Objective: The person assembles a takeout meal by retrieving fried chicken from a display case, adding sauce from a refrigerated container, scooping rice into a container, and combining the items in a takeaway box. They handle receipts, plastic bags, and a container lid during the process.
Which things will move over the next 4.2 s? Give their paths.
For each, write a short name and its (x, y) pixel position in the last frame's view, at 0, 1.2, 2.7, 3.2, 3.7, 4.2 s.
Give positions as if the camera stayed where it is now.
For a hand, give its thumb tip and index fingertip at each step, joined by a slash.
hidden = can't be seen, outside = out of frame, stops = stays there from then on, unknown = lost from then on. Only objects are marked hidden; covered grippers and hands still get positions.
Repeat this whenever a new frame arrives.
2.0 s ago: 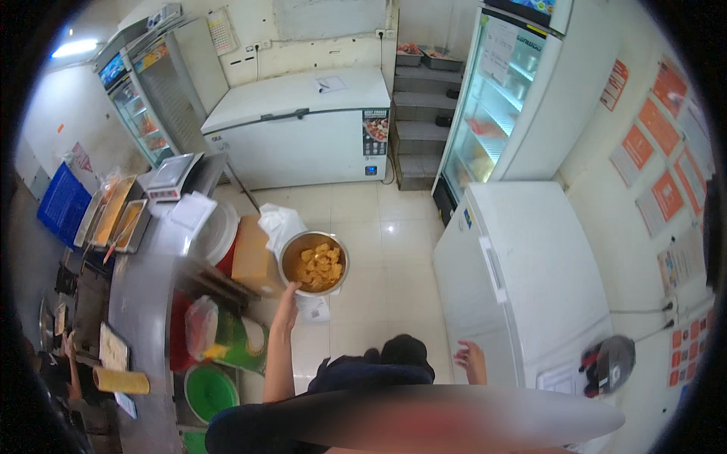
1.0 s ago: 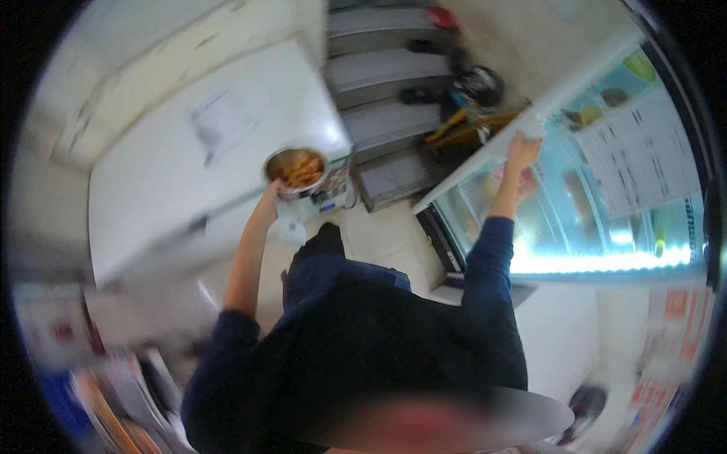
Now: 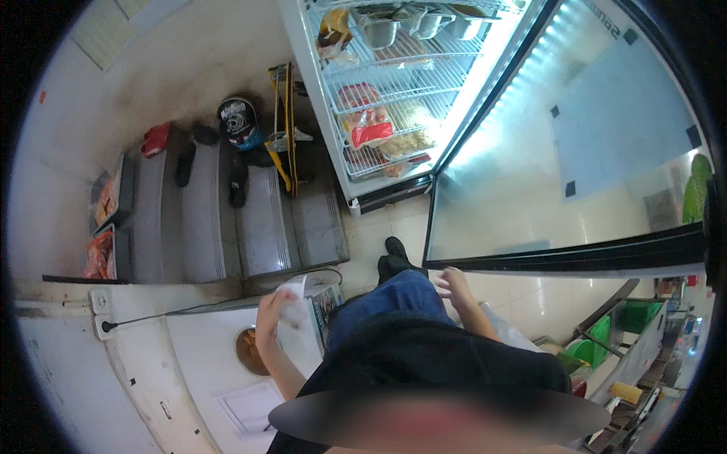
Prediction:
white paper receipt: (293, 302) hidden hidden (250, 339) hidden hidden
rectangular steel sauce pan: hidden (465, 88) (267, 350) (235, 381) (225, 366) (221, 373)
black sauce ladle: hidden (495, 98) (288, 365) (262, 408) (230, 395) (229, 391)
left hand: (284, 293)/(295, 303) (426, 119)/(422, 101) (250, 366)/(238, 343) (216, 387)/(206, 370) (211, 389)/(203, 373) (205, 393)/(199, 376)
right hand: (445, 269)/(444, 257) (510, 108)/(505, 95) (303, 361)/(291, 368) (289, 404)/(267, 413) (253, 394)/(232, 403) (240, 389)/(225, 401)

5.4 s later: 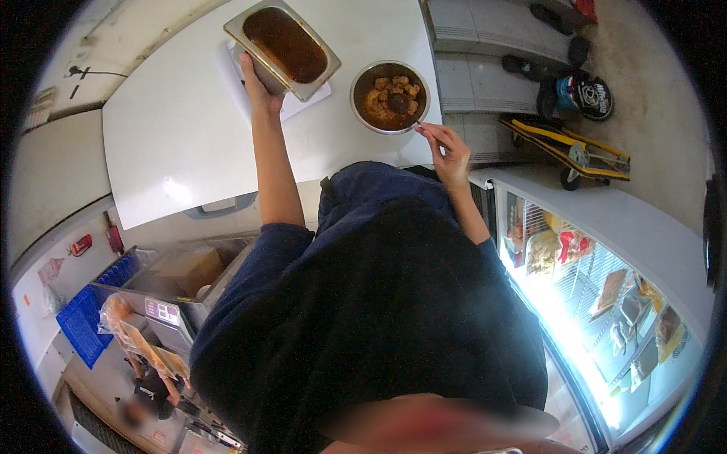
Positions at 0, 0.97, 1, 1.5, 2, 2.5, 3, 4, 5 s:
rectangular steel sauce pan: (282, 48) (323, 67) (328, 68) (368, 77) (386, 77) (365, 45) (381, 43) (306, 70) (326, 69)
black sauce ladle: (416, 121) (442, 123) (443, 126) (389, 120) (425, 102) (417, 102) (435, 105) (408, 111) (364, 106)
left hand: (239, 55)/(259, 43) (282, 61)/(308, 48) (287, 60)/(313, 48) (324, 44)/(349, 49) (344, 34)/(364, 45) (343, 13)/(369, 21) (351, 7)/(377, 16) (266, 57)/(283, 55) (322, 57)/(347, 47)
right hand: (429, 134)/(426, 126) (455, 142)/(451, 132) (455, 142)/(450, 132) (399, 139)/(391, 123) (431, 109)/(418, 89) (430, 113)/(423, 102) (477, 116)/(461, 108) (415, 125)/(414, 116) (358, 104)/(358, 92)

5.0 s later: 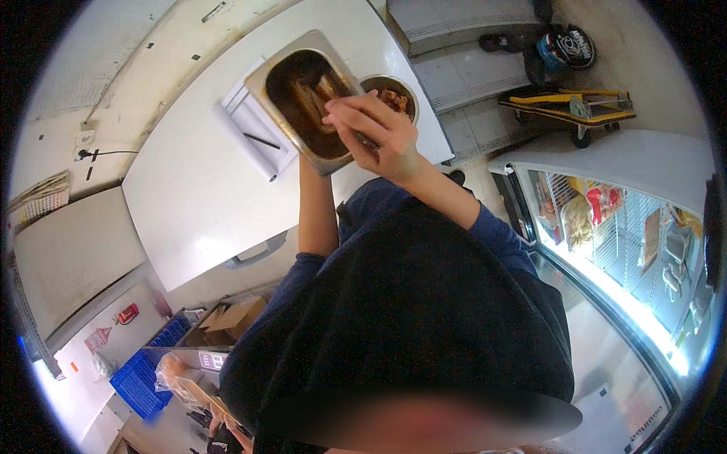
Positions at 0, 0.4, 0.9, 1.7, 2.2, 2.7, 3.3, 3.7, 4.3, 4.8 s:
rectangular steel sauce pan: (309, 102) (292, 111) (313, 102) (363, 87) (326, 82) (334, 69) (259, 113) (262, 121) (305, 102) (505, 137)
black sauce ladle: (341, 123) (326, 129) (356, 165) (424, 147) (384, 129) (400, 97) (405, 120) (404, 112) (423, 134) (484, 146)
left hand: (302, 92)/(320, 77) (291, 100)/(315, 74) (280, 74)/(311, 45) (292, 47)/(321, 26) (279, 49)/(310, 26) (277, 49)/(307, 30) (222, 126)/(234, 106) (224, 135)/(240, 112) (264, 113)/(281, 89) (475, 107)/(490, 119)
right hand: (336, 122)/(331, 111) (347, 149)/(329, 138) (382, 196)/(353, 182) (437, 170)/(418, 144) (398, 155)/(385, 141) (445, 90)/(426, 89) (413, 125)/(411, 119) (410, 113)/(407, 107) (433, 147)/(431, 139) (532, 169)/(521, 158)

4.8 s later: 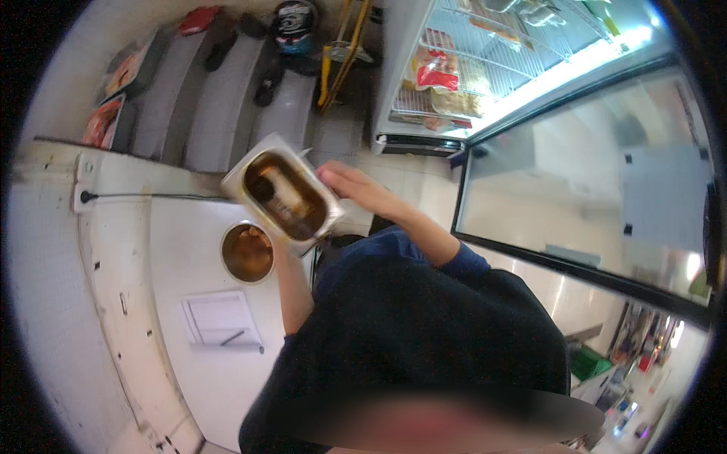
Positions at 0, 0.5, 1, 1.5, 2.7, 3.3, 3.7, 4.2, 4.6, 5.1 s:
steel bowl of fried chicken: (248, 252) (248, 252) (248, 252) (248, 254) (535, 220) (623, 262) (635, 293) (641, 321) (637, 335) (649, 323)
white paper receipt: hidden (232, 200) (301, 315) (268, 297) (513, 224) (622, 246) (639, 281) (644, 308) (640, 304) (642, 296)
rectangular steel sauce pan: (283, 193) (266, 169) (185, 247) (182, 252) hidden hidden hidden hidden hidden hidden
black sauce ladle: (286, 213) (305, 176) (199, 260) (195, 261) hidden hidden hidden hidden hidden hidden
left hand: (272, 184)/(290, 172) (227, 208)/(233, 193) (286, 317)/(285, 316) (255, 280)/(255, 281) (521, 218)/(522, 214) (622, 251)/(624, 248) (638, 286)/(639, 283) (644, 314)/(643, 312) (640, 301)/(638, 307) (642, 298)/(640, 297)
right hand: (322, 177)/(313, 179) (293, 138)/(275, 145) (186, 231)/(184, 232) (478, 242)/(467, 244) (596, 236)/(586, 228) (603, 288)/(599, 282) (627, 302)/(624, 297) (635, 327)/(634, 327) (634, 340)/(633, 340) (647, 327)/(646, 327)

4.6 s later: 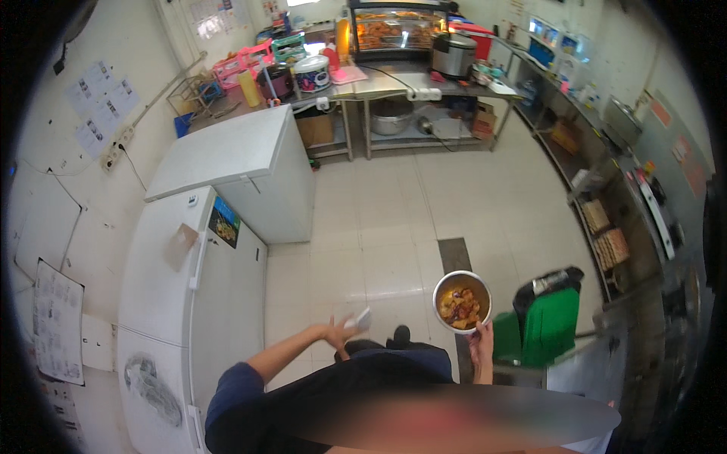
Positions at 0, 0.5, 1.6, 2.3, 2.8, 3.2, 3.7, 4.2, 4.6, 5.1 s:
steel bowl of fried chicken: (462, 302) (412, 137) (380, 76) (380, 76) (380, 76) (380, 76) hidden hidden hidden hidden
white paper receipt: (358, 321) (349, 201) (320, 51) (323, 45) (325, 42) (441, 62) (493, 58) (534, 60) (559, 63) (609, 88)
red takeaway box: (331, 54) (331, 54) (331, 54) (330, 56) (363, 29) (462, 74) (547, 151) (583, 123) (591, 105) (593, 106)
teal rice scoop: hidden hidden hidden hidden hidden (485, 42) (499, 72) (508, 63) (572, 65) (607, 86)
left hand: (344, 362)/(368, 330) (350, 218)/(354, 207) (321, 53)/(313, 47) (323, 63)/(322, 66) (325, 38)/(321, 38) (439, 60)/(443, 60) (494, 71)/(493, 68) (500, 68)/(498, 65) (563, 70)/(562, 69) (606, 88)/(610, 88)
right hand: (479, 323)/(481, 313) (426, 144)/(426, 142) (375, 64)/(382, 66) (325, 63)/(325, 63) (361, 33)/(361, 31) (473, 74)/(475, 76) (552, 151)/(553, 152) (581, 124)/(582, 124) (587, 106)/(589, 104) (605, 105)/(606, 109)

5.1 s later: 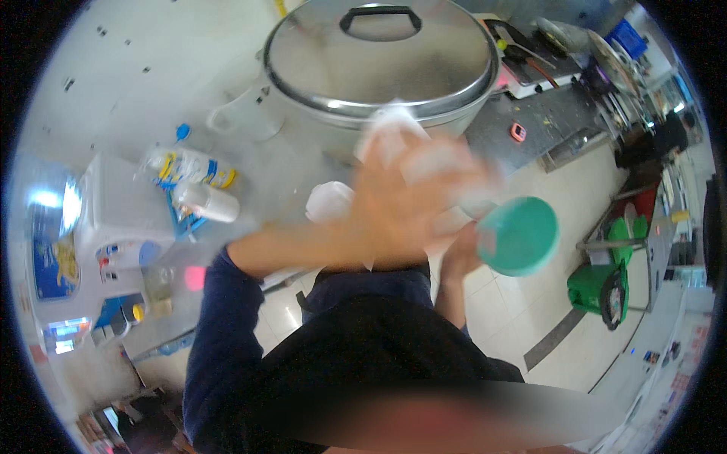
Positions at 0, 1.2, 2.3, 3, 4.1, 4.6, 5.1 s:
teal rice scoop: (517, 236) (420, 33) (378, 64) outside (397, 6) (370, 16) (340, 30)
large steel rice cooker lid: (381, 54) (333, 37) (316, 34) (300, 34) (355, 3) (328, 14) (264, 27)
white rice cloth: hidden (396, 90) (389, 93) (385, 84) (397, 83) (389, 82) (382, 84)
left hand: (477, 222)/(488, 175) outside outside outside outside outside outside
right hand: (476, 217)/(476, 206) (428, 39)/(423, 23) (405, 71)/(397, 58) outside (401, 6)/outside outside (361, 53)/(361, 46)

